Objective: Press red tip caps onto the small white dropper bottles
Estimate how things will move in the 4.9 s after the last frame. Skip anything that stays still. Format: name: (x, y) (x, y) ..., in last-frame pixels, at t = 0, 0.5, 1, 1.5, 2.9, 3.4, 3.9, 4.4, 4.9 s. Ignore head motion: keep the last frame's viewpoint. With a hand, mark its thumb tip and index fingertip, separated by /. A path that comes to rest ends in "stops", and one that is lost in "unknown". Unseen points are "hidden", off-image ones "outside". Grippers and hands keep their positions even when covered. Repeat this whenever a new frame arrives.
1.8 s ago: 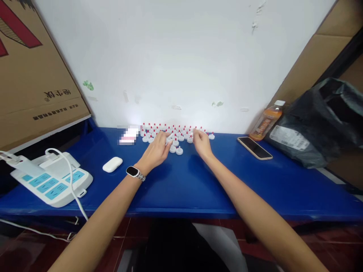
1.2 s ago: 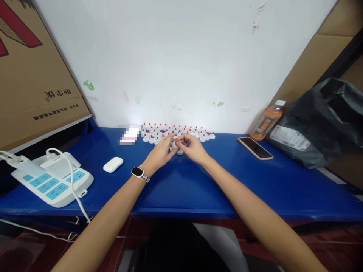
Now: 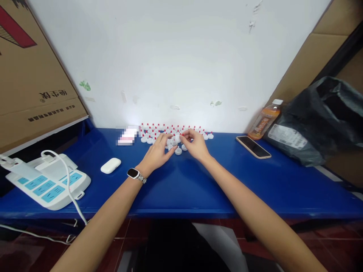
small white dropper top: (177, 139) (174, 145) (175, 143) (190, 136) hidden hidden hidden hidden hidden
small white dropper top: hidden hidden hidden hidden hidden (174, 136) (173, 142) (173, 141) (162, 139)
left hand: (176, 148)/(175, 138) (177, 149)/(178, 143) (178, 147)/(178, 141) (171, 145)/(172, 138) (170, 144)/(170, 142) (169, 143)/(169, 137) (175, 148)/(176, 140) (178, 145)/(178, 140) (166, 142)/(165, 137)
right hand: (181, 137)/(182, 137) (177, 139)/(180, 145) (178, 134)/(179, 145) (190, 129)/(193, 138) (180, 135)/(180, 136) (178, 132)/(179, 134) (174, 138)/(177, 144) (176, 131)/(180, 143) (180, 137)/(181, 141)

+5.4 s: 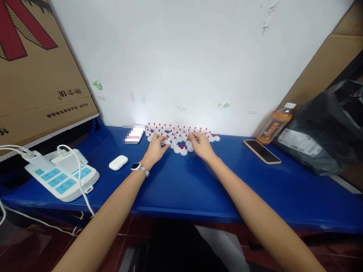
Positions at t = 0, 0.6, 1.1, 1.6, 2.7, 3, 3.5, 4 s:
left hand: (170, 144)/(168, 139) (163, 140)/(163, 136) (168, 137)/(167, 138) (180, 141)/(177, 147) (179, 139)/(178, 142) (183, 135)/(184, 134) (188, 129)/(188, 131) (187, 138)/(185, 142)
right hand: (189, 133)/(187, 142) (187, 136)/(186, 145) (185, 135)/(184, 141) (180, 136)/(180, 142) (194, 142)/(194, 145) (196, 137)/(196, 138) (197, 130)/(196, 138) (187, 132)/(185, 140)

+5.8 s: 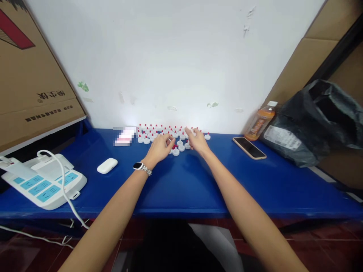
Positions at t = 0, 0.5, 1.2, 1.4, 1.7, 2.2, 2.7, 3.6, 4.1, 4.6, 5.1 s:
small white dropper top: hidden hidden hidden hidden (174, 133) (178, 142) (177, 136) hidden hidden hidden hidden
left hand: (175, 140)/(174, 143) (176, 142)/(173, 148) (170, 135)/(170, 135) (173, 135)/(172, 136) (173, 130)/(173, 132) (178, 138)/(177, 142) (168, 125)/(167, 138) (169, 137)/(169, 143) (160, 134)/(159, 141) (159, 134)/(157, 139) (162, 136)/(160, 131)
right hand: (187, 128)/(189, 135) (186, 140)/(186, 146) (182, 140)/(182, 145) (182, 141)/(183, 148) (182, 138)/(181, 142) (180, 135)/(180, 143) (175, 136)/(175, 136) (179, 133)/(179, 136) (171, 135)/(172, 138) (164, 137)/(165, 139) (165, 131)/(166, 133)

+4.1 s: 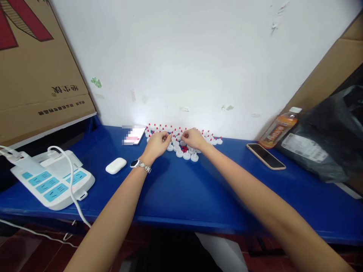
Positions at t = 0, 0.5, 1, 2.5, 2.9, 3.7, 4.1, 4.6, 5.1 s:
small white dropper top: hidden hidden hidden (171, 133) (177, 138) hidden hidden hidden hidden
left hand: (173, 135)/(171, 142) (171, 135)/(168, 140) (174, 137)/(172, 131) (173, 132)/(175, 129) (181, 143)/(179, 135) (164, 137)/(164, 138) (165, 137)/(165, 137) (184, 140)/(185, 134) (177, 138)/(177, 132)
right hand: (183, 137)/(182, 139) (174, 138)/(175, 140) (177, 132)/(178, 134) (188, 140)/(191, 147) (181, 136)/(182, 137) (175, 137)/(174, 136) (174, 133)/(174, 133) (184, 132)/(186, 139) (197, 131)/(199, 142)

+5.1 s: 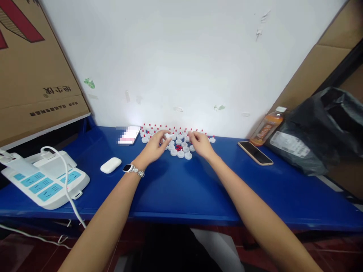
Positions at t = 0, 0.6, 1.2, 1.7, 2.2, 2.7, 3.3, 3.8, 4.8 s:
small white dropper top: (167, 137) (179, 139) (192, 139) hidden hidden hidden hidden hidden hidden
small white dropper top: hidden hidden hidden hidden (176, 138) (178, 141) (182, 136) (199, 138) hidden
left hand: (170, 137)/(171, 132) (179, 148)/(177, 139) (179, 147)/(177, 148) (181, 148)/(178, 150) (179, 141)/(180, 134) (177, 139)/(175, 144) (182, 129)/(181, 140) (183, 141)/(180, 142) (181, 144)/(178, 147)
right hand: (189, 130)/(192, 141) (183, 136)/(184, 138) (193, 137)/(191, 137) (198, 140)/(198, 142) (180, 136)/(180, 142) (179, 135)/(183, 142) (184, 132)/(185, 135) (195, 138)/(193, 137) (190, 140)/(191, 139)

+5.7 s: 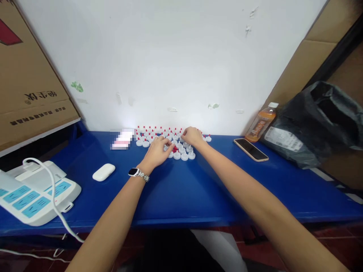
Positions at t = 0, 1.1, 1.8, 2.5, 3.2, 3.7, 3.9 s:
left hand: (174, 145)/(172, 148) (182, 144)/(179, 151) (177, 143)/(176, 144) (161, 139)/(160, 142) (157, 141)/(157, 142) (162, 138)/(161, 140) (170, 137)/(169, 142)
right hand: (184, 136)/(184, 136) (182, 134)/(177, 138) (189, 134)/(189, 138) (177, 157)/(177, 160) (170, 135)/(170, 134) (180, 125)/(178, 126) (183, 131)/(179, 135)

